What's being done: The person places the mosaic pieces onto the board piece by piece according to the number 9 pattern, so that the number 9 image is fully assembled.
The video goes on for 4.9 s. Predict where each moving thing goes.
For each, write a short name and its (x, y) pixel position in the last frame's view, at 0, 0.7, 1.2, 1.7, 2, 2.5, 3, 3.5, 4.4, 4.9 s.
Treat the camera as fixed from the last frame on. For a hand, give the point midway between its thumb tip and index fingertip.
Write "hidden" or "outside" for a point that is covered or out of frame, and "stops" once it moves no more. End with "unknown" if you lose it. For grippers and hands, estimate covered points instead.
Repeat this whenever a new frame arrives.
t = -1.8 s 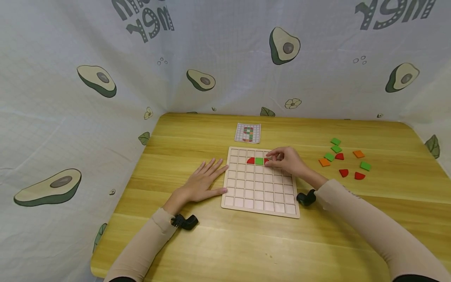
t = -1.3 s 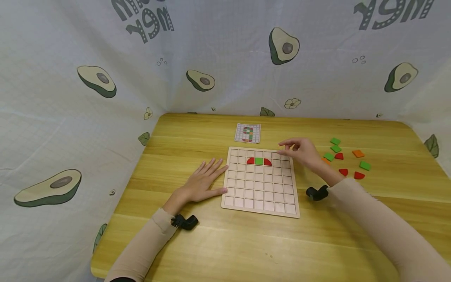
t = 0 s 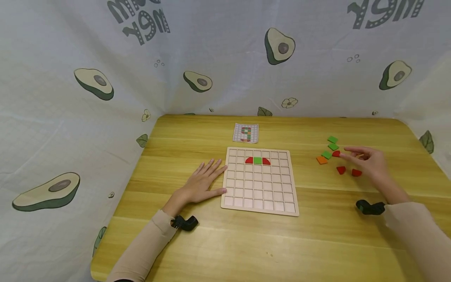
green square tile: (362, 163) (362, 163) (361, 161) (362, 162) (362, 162) (363, 162) (362, 152) (347, 146) (310, 146) (292, 148)
right hand: (353, 153) (374, 159) (372, 164) unknown

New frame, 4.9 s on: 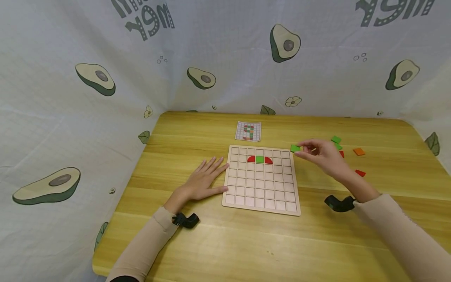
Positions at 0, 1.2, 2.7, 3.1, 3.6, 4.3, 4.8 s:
green square tile: (295, 148) (255, 157) (252, 166) stops
right hand: (306, 151) (264, 159) (259, 167) stops

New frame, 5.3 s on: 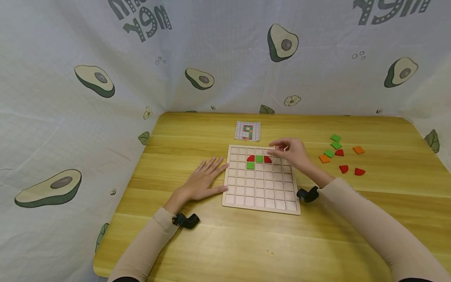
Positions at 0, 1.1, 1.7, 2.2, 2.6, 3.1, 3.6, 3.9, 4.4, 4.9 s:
green square tile: (329, 154) (329, 154) (329, 154) (329, 152) (329, 153) (329, 152) (332, 149) (327, 146) (305, 147) (281, 156)
right hand: (278, 150) (338, 144) (343, 151) (340, 154) (340, 154) (341, 154) (343, 151) (339, 148) (316, 149) (292, 159)

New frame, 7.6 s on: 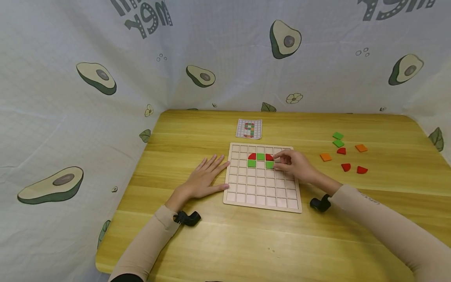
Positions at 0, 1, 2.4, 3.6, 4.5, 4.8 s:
right hand: (283, 163) (318, 143) (371, 145) (373, 150) stops

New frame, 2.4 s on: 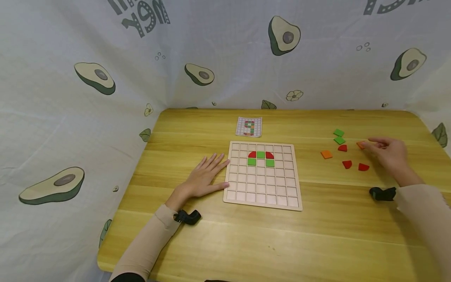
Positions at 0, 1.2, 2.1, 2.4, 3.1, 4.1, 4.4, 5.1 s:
orange square tile: (362, 145) (362, 144) (362, 144) (363, 141) (350, 136) (300, 151) (286, 158) (273, 167)
right hand: (373, 142) (375, 147) (376, 147) (376, 146) (363, 140) (312, 154) (298, 161) (285, 170)

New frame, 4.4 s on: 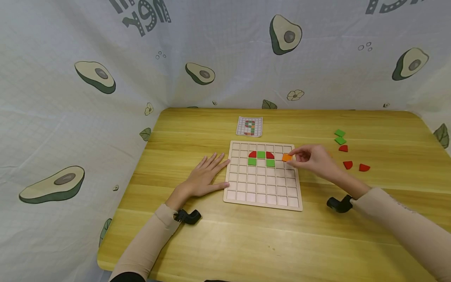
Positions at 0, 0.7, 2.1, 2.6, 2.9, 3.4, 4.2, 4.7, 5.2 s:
orange square tile: (287, 158) (273, 167) (270, 171) stops
right hand: (299, 161) (285, 170) (281, 173) (288, 167) (299, 160) (331, 152) (364, 154) (369, 151) (358, 146)

